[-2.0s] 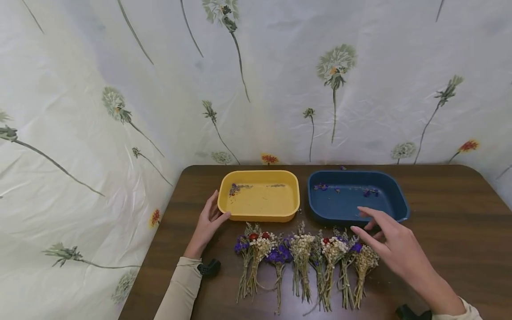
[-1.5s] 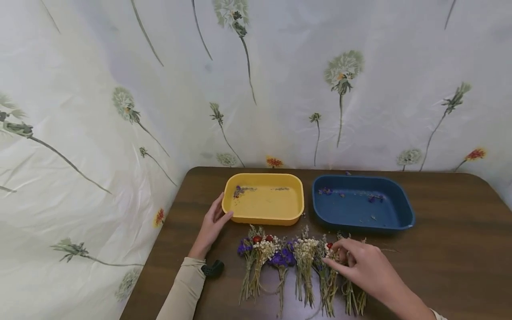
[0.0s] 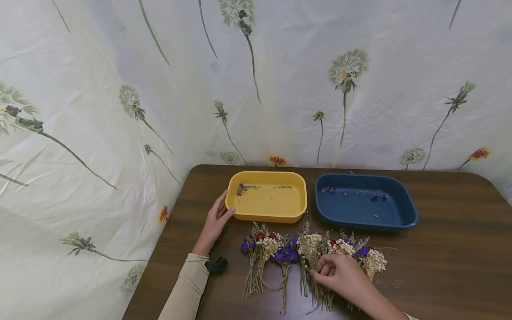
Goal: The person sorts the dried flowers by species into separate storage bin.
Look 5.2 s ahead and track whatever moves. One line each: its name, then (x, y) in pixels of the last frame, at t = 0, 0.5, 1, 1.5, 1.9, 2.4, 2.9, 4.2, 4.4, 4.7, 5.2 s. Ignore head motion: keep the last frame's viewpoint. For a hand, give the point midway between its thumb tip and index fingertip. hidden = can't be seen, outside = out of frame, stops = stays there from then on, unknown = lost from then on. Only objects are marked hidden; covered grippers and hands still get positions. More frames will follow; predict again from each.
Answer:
white dried flower bunch: (312, 257) (314, 253) (312, 243) (310, 228) (307, 211) (298, 196) (286, 187) (274, 193) stops
right hand: (321, 270) (322, 266) (321, 255) (320, 236) (315, 221) (306, 205) (297, 196) (290, 201) stops

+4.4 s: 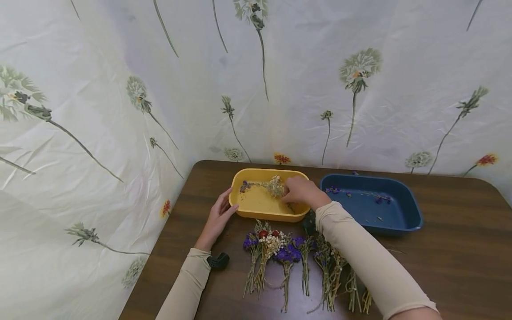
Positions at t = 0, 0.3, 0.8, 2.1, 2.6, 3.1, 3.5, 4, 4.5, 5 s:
white and red dried flower bunch: (266, 251) (266, 251) (266, 251) (266, 251) (266, 251) (266, 251) (266, 251) (266, 249) (267, 246) (267, 239)
right hand: (295, 200) (293, 200) (291, 199) (292, 216) (285, 242) (278, 262) (275, 264) (275, 261) (277, 258) (277, 250)

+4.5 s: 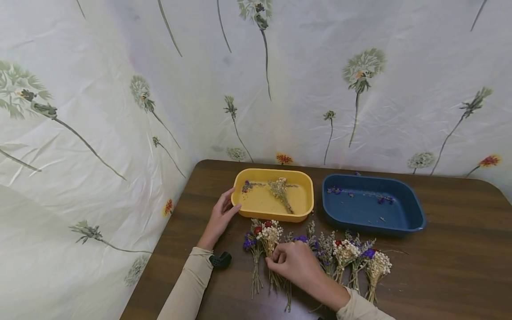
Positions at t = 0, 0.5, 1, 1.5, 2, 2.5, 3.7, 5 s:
white and red dried flower bunch: (270, 245) (269, 239) (272, 232) (273, 215) (276, 204) (277, 193) (272, 196) (273, 198)
right hand: (279, 258) (280, 249) (283, 240) (287, 223) (290, 212) (290, 199) (289, 202) (311, 192)

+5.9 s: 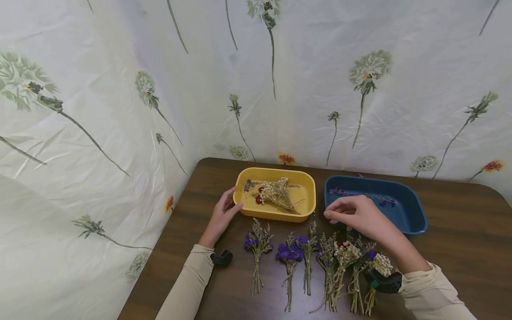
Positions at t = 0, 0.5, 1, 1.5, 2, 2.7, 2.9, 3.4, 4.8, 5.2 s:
white and red dried flower bunch: (344, 261) (344, 261) (344, 261) (344, 261) (345, 261) (343, 256) (341, 256) (346, 252) (332, 208) (325, 198)
right hand: (333, 212) (344, 232) (354, 252) (356, 268) (345, 273) (345, 269) (344, 268) (348, 261) (337, 216) (333, 205)

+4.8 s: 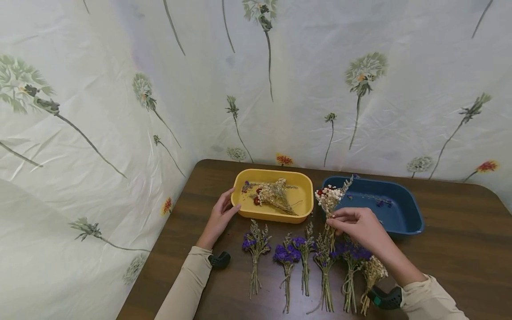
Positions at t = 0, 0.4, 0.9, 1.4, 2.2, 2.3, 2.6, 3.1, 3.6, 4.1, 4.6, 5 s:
white and red dried flower bunch: (329, 209) (322, 199) (310, 192) (296, 186) (287, 187) (285, 188) (282, 191) stops
right hand: (335, 216) (330, 206) (320, 199) (308, 193) (300, 194) (299, 195) (299, 198) (295, 197) (301, 191) (324, 196) (350, 215) (363, 238)

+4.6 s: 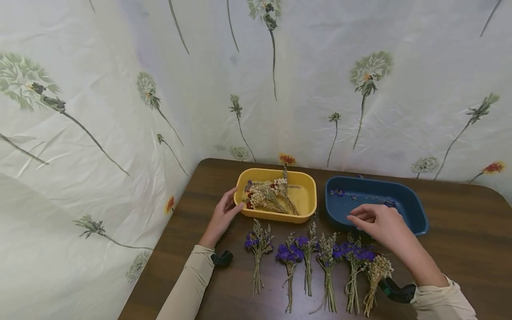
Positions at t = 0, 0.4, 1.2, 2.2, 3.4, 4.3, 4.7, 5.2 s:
white and red dried flower bunch: (378, 273) (378, 273) (377, 271) (381, 262) (369, 249) (335, 216) (316, 200) (295, 190)
right hand: (353, 215) (367, 239) (377, 279) (385, 269) (377, 255) (345, 221) (329, 207) (309, 196)

